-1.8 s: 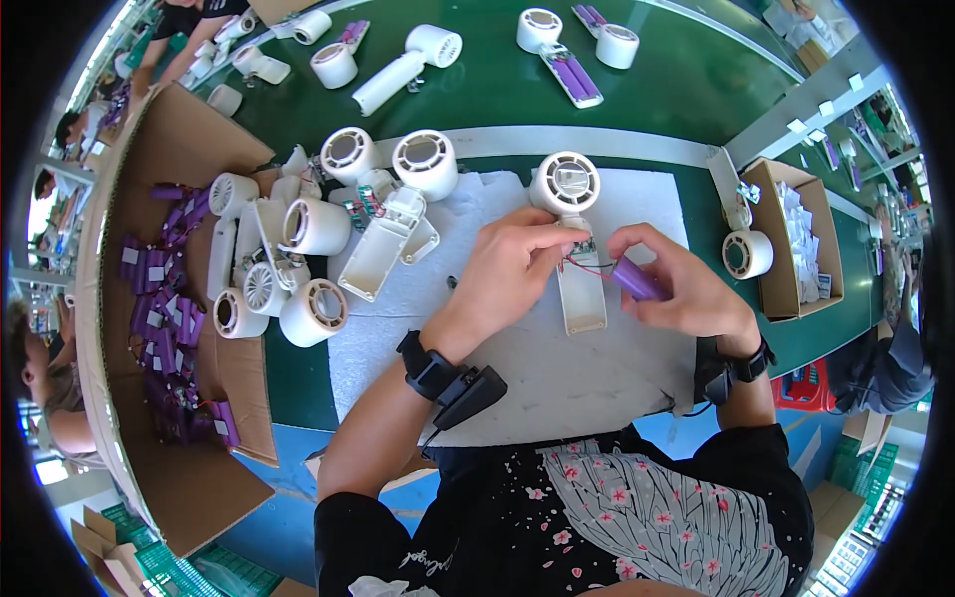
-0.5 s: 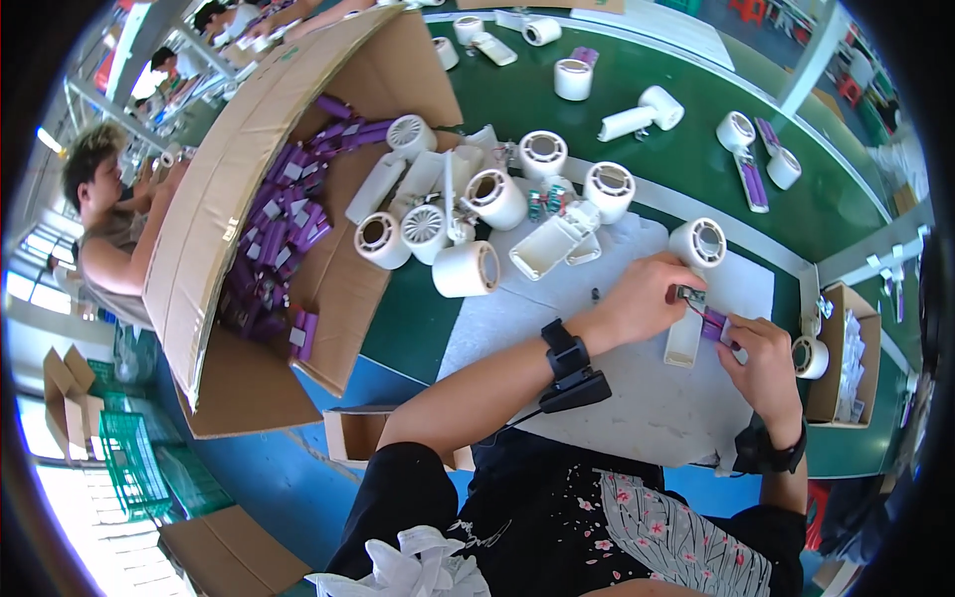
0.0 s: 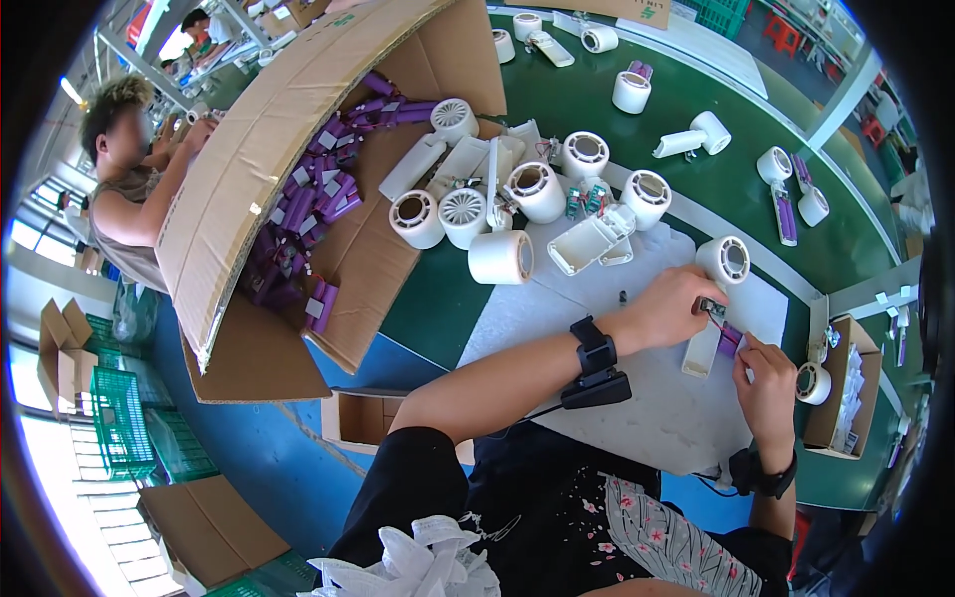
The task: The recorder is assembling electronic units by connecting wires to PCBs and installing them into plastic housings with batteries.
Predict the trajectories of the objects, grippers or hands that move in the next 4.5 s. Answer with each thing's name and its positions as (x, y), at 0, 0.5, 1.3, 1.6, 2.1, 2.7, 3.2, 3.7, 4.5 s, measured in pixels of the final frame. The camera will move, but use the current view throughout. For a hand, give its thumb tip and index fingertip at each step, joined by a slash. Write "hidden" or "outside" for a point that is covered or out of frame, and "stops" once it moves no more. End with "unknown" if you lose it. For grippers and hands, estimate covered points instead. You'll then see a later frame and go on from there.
white handheld fan housing: (715, 293) (709, 290) (731, 292) (746, 288) (749, 287) (750, 282) (742, 278) (740, 286) (783, 192)
purple battery pack: (733, 342) (735, 342) (735, 375) (749, 362) (719, 357) (714, 345) (723, 329) (721, 338) (774, 202)
small green circuit board: (712, 307) (706, 310) (701, 314) (698, 318) (698, 319) (699, 322) (696, 319) (693, 320) (749, 185)
left hand: (702, 317)/(724, 304) (701, 316)/(721, 302) (697, 321)/(719, 305) (700, 324)/(718, 307) (696, 321)/(721, 305) (694, 318)/(722, 308) (700, 333)/(721, 306) (689, 349)/(708, 308) (698, 308)/(711, 267)
right hand: (742, 359)/(746, 351) (805, 353)/(810, 348) (730, 381)/(726, 317) (747, 413)/(722, 327) (703, 411)/(712, 334) (692, 396)/(706, 350) (689, 386)/(708, 338) (685, 388)/(702, 328) (769, 223)/(774, 220)

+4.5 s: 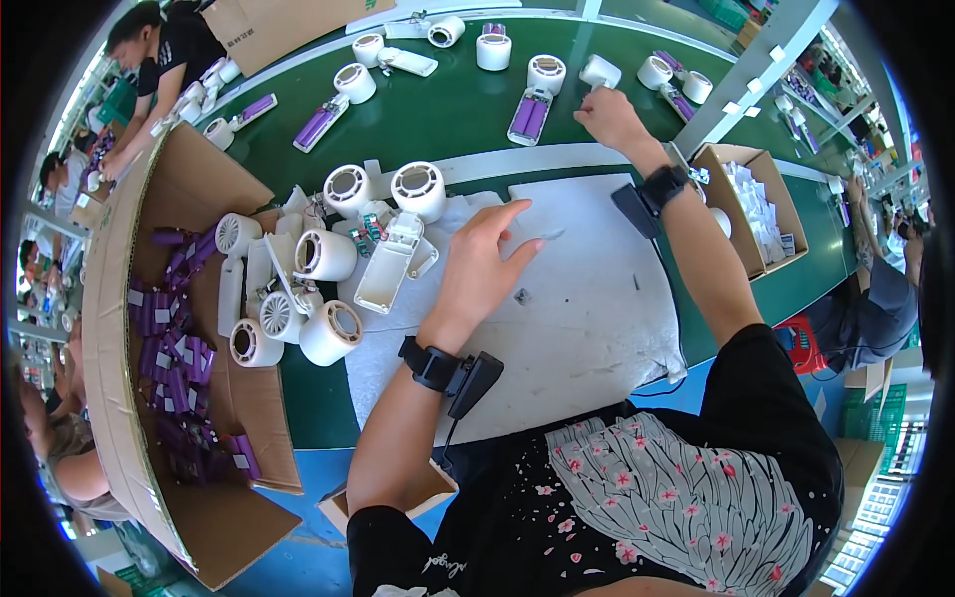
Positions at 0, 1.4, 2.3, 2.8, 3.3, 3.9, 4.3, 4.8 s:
white handheld fan housing: (389, 57) (389, 57) (462, 31) (593, 164) (637, 171) (539, 248) (553, 259) (546, 288)
white handheld fan housing: (433, 31) (467, 23) (527, 45) hidden hidden (671, 211) stops
left hand: (538, 247)/(528, 203) (551, 248)/(553, 233) (549, 249)/(553, 244) (547, 249)/(552, 244) (556, 245)/(557, 235) (586, 245)/(564, 205) (580, 242)/(570, 204) (542, 270)/(539, 248)
right hand: (576, 116)/(581, 108) (480, 46)/(481, 17) (486, 42)/(505, 37) (613, 196)/(637, 206) (670, 190)/(685, 178) (604, 284)/(594, 241) (518, 327)/(477, 286) (239, 431)/(232, 418)

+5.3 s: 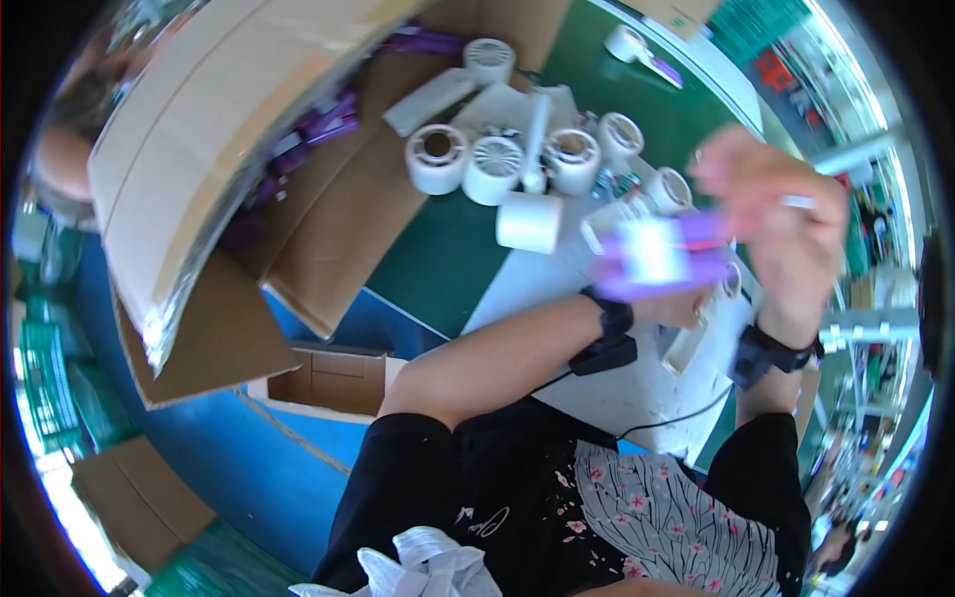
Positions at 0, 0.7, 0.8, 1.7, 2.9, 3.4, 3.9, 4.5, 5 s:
purple battery pack: (660, 254) (721, 354) (719, 353) (700, 353) stops
right hand: (768, 198)/(731, 191) (734, 315)/(726, 332) (708, 331)/(715, 339) (681, 338)/(696, 330) (675, 349)/(690, 336) (686, 339)/(700, 322) (688, 338)/(689, 329) stops

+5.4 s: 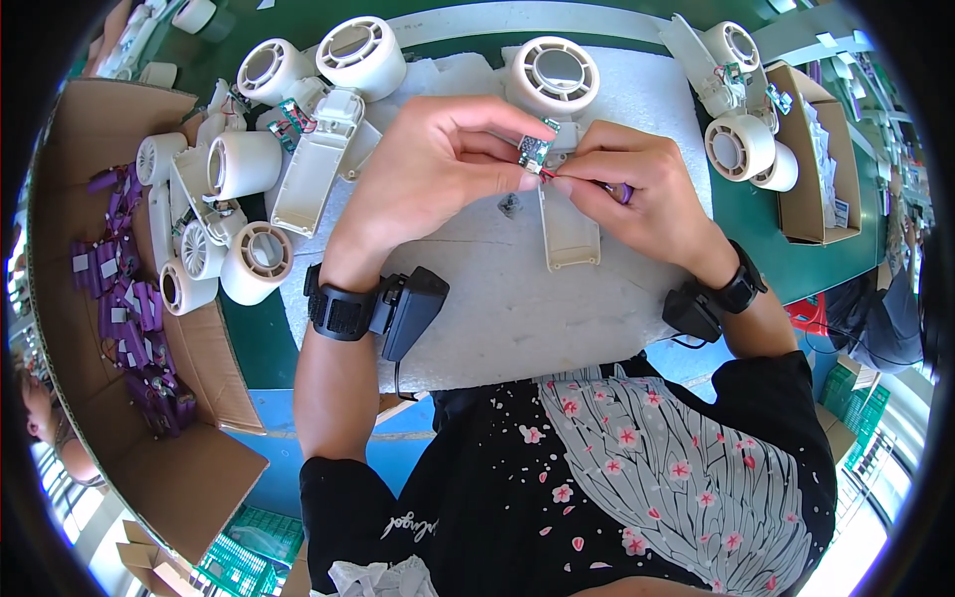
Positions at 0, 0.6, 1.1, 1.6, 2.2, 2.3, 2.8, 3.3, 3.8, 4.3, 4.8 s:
purple battery pack: (621, 193) (621, 183) (622, 170) (624, 169) (623, 168) (624, 167) (623, 170) (629, 185) (630, 185) (632, 183) (635, 174)
small green circuit board: (536, 151) (554, 141) (558, 138) (566, 140) (568, 146) (568, 146) (567, 149) (562, 165) (568, 159) stops
left hand: (529, 176)/(548, 137) (531, 169)/(569, 117) (532, 159)/(546, 122) (536, 162)/(544, 132) (538, 163)/(548, 138) (537, 162)/(550, 138) (532, 166)/(546, 146) (532, 184)/(549, 141) (536, 179)/(554, 139) (538, 170)/(553, 137) (530, 158)/(563, 143)
right hand: (571, 189)/(560, 175) (565, 167)/(571, 135) (564, 161)/(573, 124) (563, 161)/(569, 116) (564, 167)/(557, 116) (564, 167)/(558, 115) (567, 167)/(561, 123) (578, 176)/(571, 148) (583, 172)/(578, 143) (586, 170)/(576, 136) (584, 162)/(584, 129)

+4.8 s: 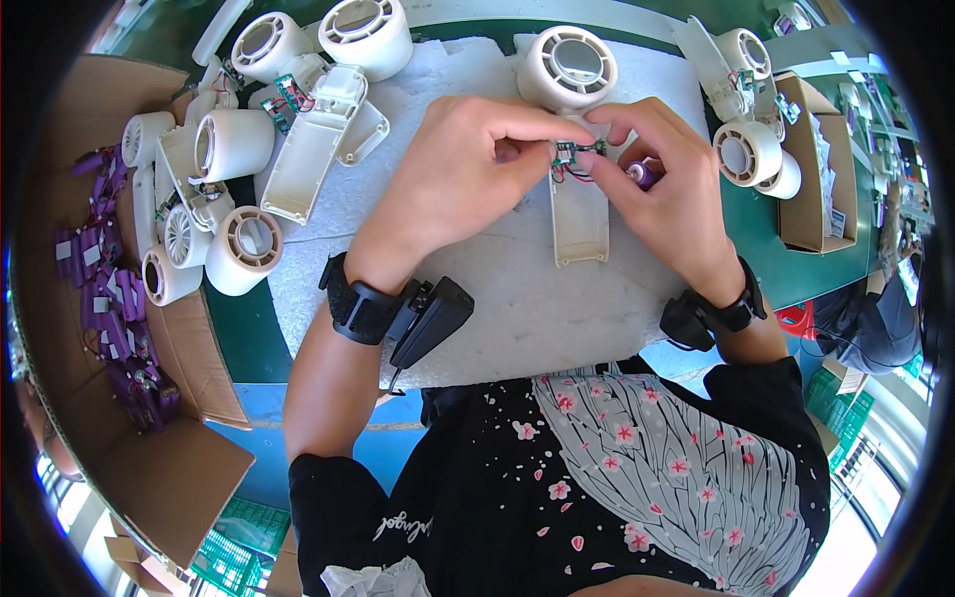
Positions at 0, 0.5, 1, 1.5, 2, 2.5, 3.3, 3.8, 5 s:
white handheld fan housing: (575, 130) (564, 124) (543, 95) (545, 99) (549, 102) (549, 95) (549, 97) (550, 95) (548, 105)
purple battery pack: (643, 173) (634, 203) (605, 163) (606, 167) (608, 169) (609, 162) (619, 155) (614, 156) (627, 209)
small green circuit board: (577, 151) (568, 150) (545, 117) (546, 123) (546, 124) (549, 116) (549, 115) (550, 113) (552, 123)
left hand: (535, 151)/(570, 137) (537, 151)/(575, 130) (522, 140)/(557, 107) (533, 150)/(559, 112) (533, 145)/(555, 108) (534, 142)/(557, 105) (531, 140)/(561, 105) (529, 135)/(555, 97) (535, 145)/(557, 105)
right hand: (590, 158)/(593, 124) (618, 219)/(616, 187) (643, 182)/(630, 156) (641, 190)/(639, 176) (643, 181)/(641, 171) (641, 179)/(644, 173) (664, 158)/(671, 155) (646, 160)/(650, 148) (629, 210)/(584, 153)

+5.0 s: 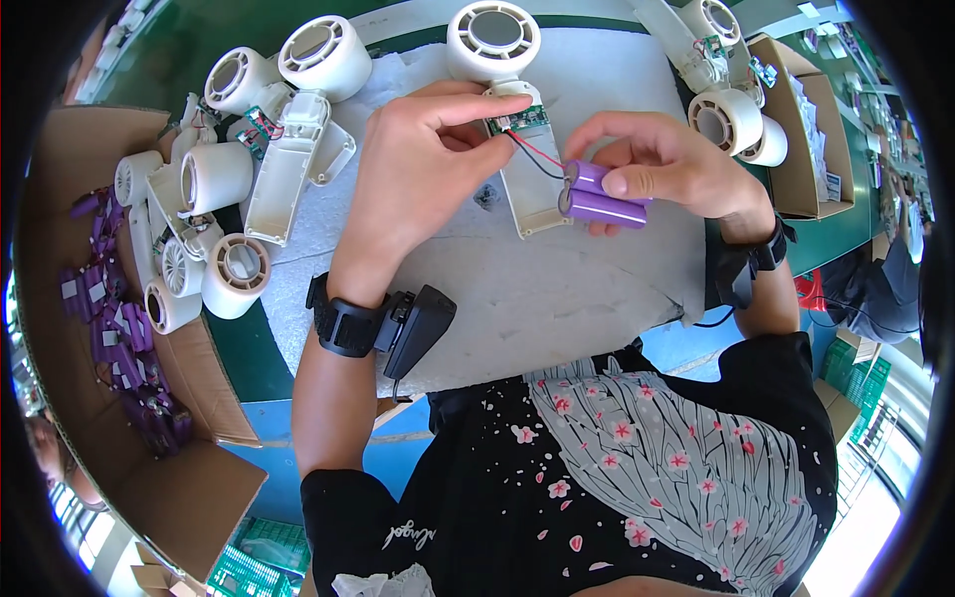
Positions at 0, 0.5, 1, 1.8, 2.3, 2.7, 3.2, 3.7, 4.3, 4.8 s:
purple battery pack: (604, 196) (625, 175) (572, 206) (543, 190) (543, 184) (540, 181) (545, 184) (547, 180) (542, 175) (546, 183)
left hand: (504, 143)/(521, 100) (513, 149)/(525, 101) (509, 142)/(523, 101) (493, 143)/(527, 105) (510, 140)/(522, 104) (523, 176)/(528, 108) (529, 176)/(535, 110) (530, 177)/(537, 108) (528, 176)/(531, 106) (544, 180)/(539, 112)
right hand: (605, 196)/(556, 145) (666, 251)/(562, 120) (598, 266)/(548, 149) (571, 242)/(547, 176) (562, 235)/(586, 205) (558, 233)/(597, 200) (564, 236)/(594, 190) (570, 226)/(582, 175) (550, 227)/(538, 133) (541, 196)/(534, 131)

